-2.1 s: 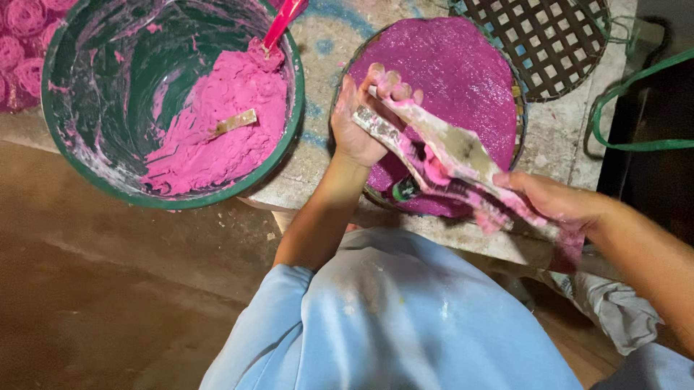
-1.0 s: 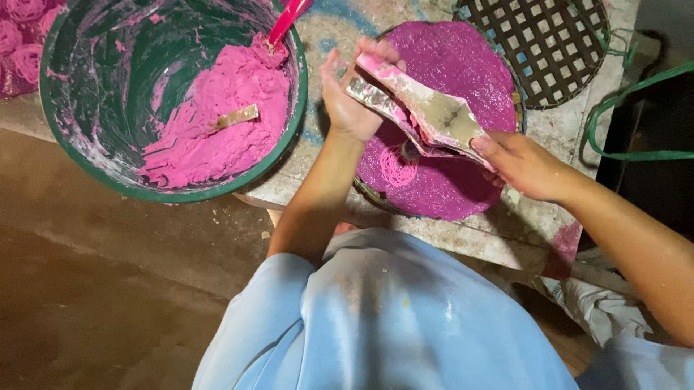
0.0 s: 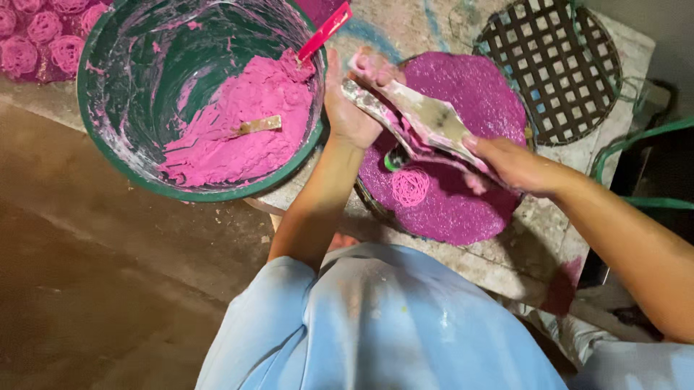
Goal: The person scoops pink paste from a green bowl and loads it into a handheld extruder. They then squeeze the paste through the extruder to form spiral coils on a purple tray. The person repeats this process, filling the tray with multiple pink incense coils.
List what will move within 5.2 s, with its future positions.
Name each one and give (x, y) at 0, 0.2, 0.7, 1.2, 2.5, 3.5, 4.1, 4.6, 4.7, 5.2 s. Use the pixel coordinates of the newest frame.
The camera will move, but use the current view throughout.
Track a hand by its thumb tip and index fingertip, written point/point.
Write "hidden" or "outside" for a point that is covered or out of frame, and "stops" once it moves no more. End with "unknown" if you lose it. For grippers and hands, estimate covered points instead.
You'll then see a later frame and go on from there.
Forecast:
handheld paste extruder: (423, 125) (400, 117) (407, 121) (420, 100) (465, 60) (219, 273) (224, 129) (168, 70) (167, 75) (167, 84)
red plastic spatula: (322, 36) (322, 36) (322, 36) (322, 36) (322, 36) (322, 36) (322, 36) (363, 58) (358, 56) (288, 19)
left hand: (325, 46)/(358, 71) (312, 50)/(334, 72) (317, 60)/(338, 72) (367, 82)/(384, 83) (109, 160)/(149, 142) (238, 270)/(255, 230) (207, 181)/(239, 163) (199, 113)/(188, 102) (199, 117)/(191, 104) (197, 117)/(186, 108)
right hand: (467, 137)/(462, 175) (446, 133)/(447, 145) (447, 131)/(450, 152) (463, 116)/(462, 131) (503, 109)/(455, 121) (279, 243)/(300, 216) (272, 14)/outside (364, 60)/(356, 47) (365, 52)/(355, 42) (281, 16)/(277, 22)

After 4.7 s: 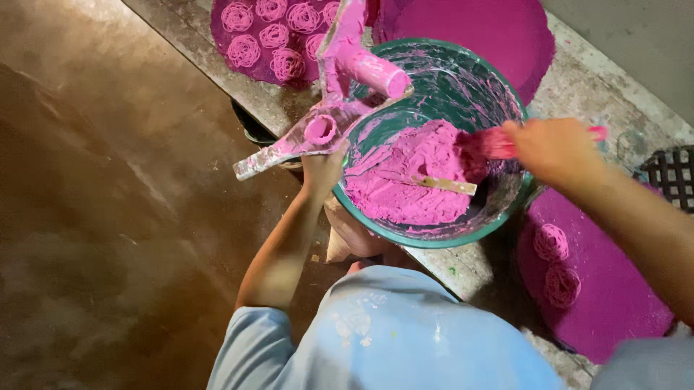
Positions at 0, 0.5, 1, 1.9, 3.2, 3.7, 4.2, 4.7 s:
handheld paste extruder: (336, 100) (341, 110) (343, 114) (346, 107) (337, 107) (337, 112) (337, 107) (334, 107)
red plastic spatula: (510, 141) (453, 87) (427, 95) (433, 98) (471, 127) (376, 167) (384, 116) (362, 143)
right hand: (525, 143)/(515, 131) (452, 85)/(443, 87) (400, 138)/(391, 126) (427, 107)/(436, 98) (510, 121)/(480, 119) (386, 154)/(366, 155) (382, 120)/(383, 104) (369, 133)/(358, 108)

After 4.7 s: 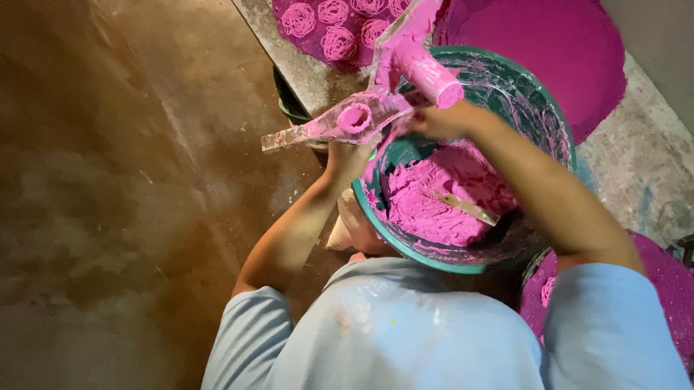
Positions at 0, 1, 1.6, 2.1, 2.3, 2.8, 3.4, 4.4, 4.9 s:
handheld paste extruder: (372, 97) (371, 95) (373, 92) (366, 88) (369, 87) (366, 87) (370, 90) (407, 95) (460, 166)
red plastic spatula: (390, 141) (416, 146) (409, 122) (524, 171) (517, 214) (578, 184) stops
flat wooden stick: (468, 209) (468, 209) (468, 209) (468, 209) (468, 209) (468, 209) (463, 165) (522, 214) (499, 216)
left hand: (378, 134)/(375, 122) (378, 132)/(376, 119) (377, 129)/(375, 114) (371, 127)/(368, 113) (370, 126)/(367, 109) (366, 123)/(366, 112) (373, 128)/(369, 109) (409, 120)/(408, 102) (452, 185)/(467, 148)
right hand: (400, 133)/(396, 104) (416, 140)/(424, 132) (409, 120)/(407, 113) (510, 186)/(502, 173) (525, 222)/(499, 212) (485, 182)/(498, 170) (474, 180)/(471, 163) (561, 219)/(542, 218) (510, 210)/(506, 195)

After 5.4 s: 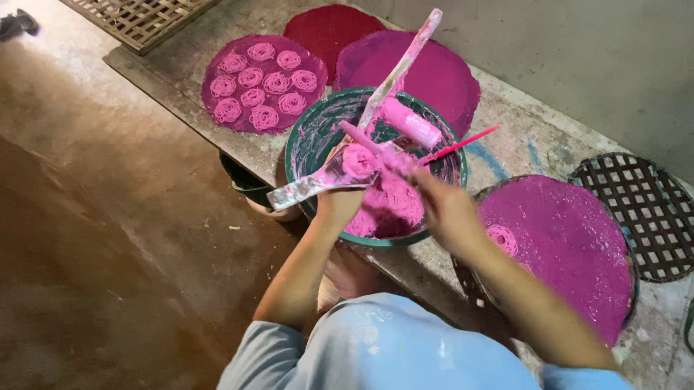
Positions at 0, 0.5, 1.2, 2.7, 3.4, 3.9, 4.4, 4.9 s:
handheld paste extruder: (363, 149) (358, 138) (370, 185) (560, 293) (593, 300) (626, 312) (545, 308) (569, 298)
flat wooden stick: (382, 152) (386, 172) (390, 198) (431, 199) stops
round tray with purple mat: (553, 258) (553, 258) (553, 258) (553, 258) (539, 256) (522, 260) (574, 265) (574, 265)
left hand: (363, 162)/(357, 146) (371, 156)/(333, 112) (367, 206)/(369, 179) (509, 320)/(518, 281) (543, 276)/(584, 244) (454, 230)/(449, 209) (465, 192)/(517, 199) (513, 215)/(536, 199)
right hand: (417, 189)/(411, 166) (413, 200)/(406, 185) (432, 212)/(423, 205) (651, 316)/(662, 244) outside/(582, 335) outside/(591, 339) (597, 370)/(545, 368) (631, 352)/(595, 360)

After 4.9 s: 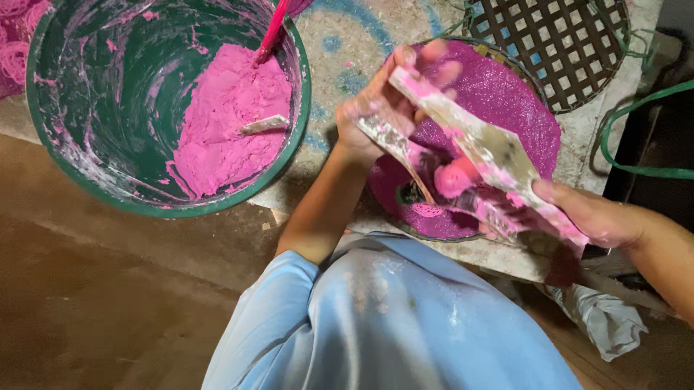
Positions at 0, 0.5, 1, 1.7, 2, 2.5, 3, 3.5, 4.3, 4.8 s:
handheld paste extruder: (472, 165) (452, 146) (453, 133) (457, 121) (444, 147) (434, 98) (440, 81) (440, 66) (469, 118) (460, 118)
left hand: (372, 109)/(401, 73) (356, 75)/(373, 62) (360, 54)/(383, 46) (383, 179)/(382, 131) (339, 67)/(394, 19) (336, 26)/(353, 22) (346, 2)/outside (363, 51)/(386, 62) (399, 45)/(410, 48) (394, 37)/(405, 45)
right hand: (541, 187)/(515, 199) (503, 172)/(479, 195) (509, 162)/(484, 183) (518, 160)/(474, 166) (497, 168)/(468, 187) (484, 118)/(469, 155) (494, 103)/(485, 138) (494, 90)/(471, 118) (511, 151)/(496, 178) (508, 147)/(498, 176)

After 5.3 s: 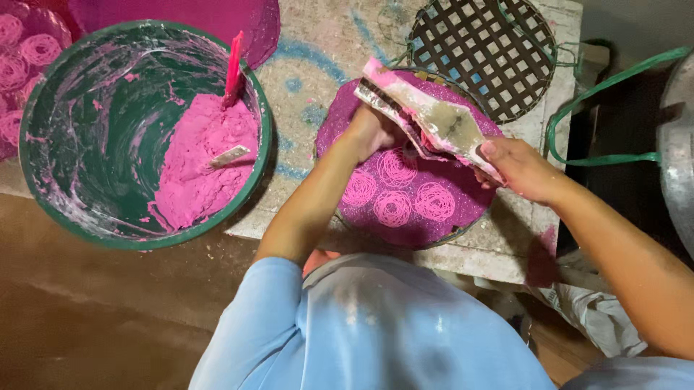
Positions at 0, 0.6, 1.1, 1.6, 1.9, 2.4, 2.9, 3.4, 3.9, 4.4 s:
handheld paste extruder: (436, 125) (463, 159) (481, 153) (492, 150) (496, 141) (502, 128) (438, 122) (446, 121) (465, 100) (452, 77)
left hand: (387, 83)/(413, 95) (382, 80)/(423, 79) (411, 78)/(428, 96) (424, 71)/(436, 90) (439, 84)/(466, 111) (434, 134)/(434, 126) (364, 53)/(386, 70) (373, 61)/(390, 73) (411, 79)/(433, 106) (397, 137)/(393, 82)
right hand: (484, 145)/(479, 174) (519, 177)/(497, 209) (525, 176)/(521, 203) (535, 169)/(532, 194) (541, 163)/(534, 189) (545, 155)/(525, 176) (481, 135)/(473, 140) (491, 133)/(487, 146) (506, 121)/(497, 136) (491, 112)/(481, 123)

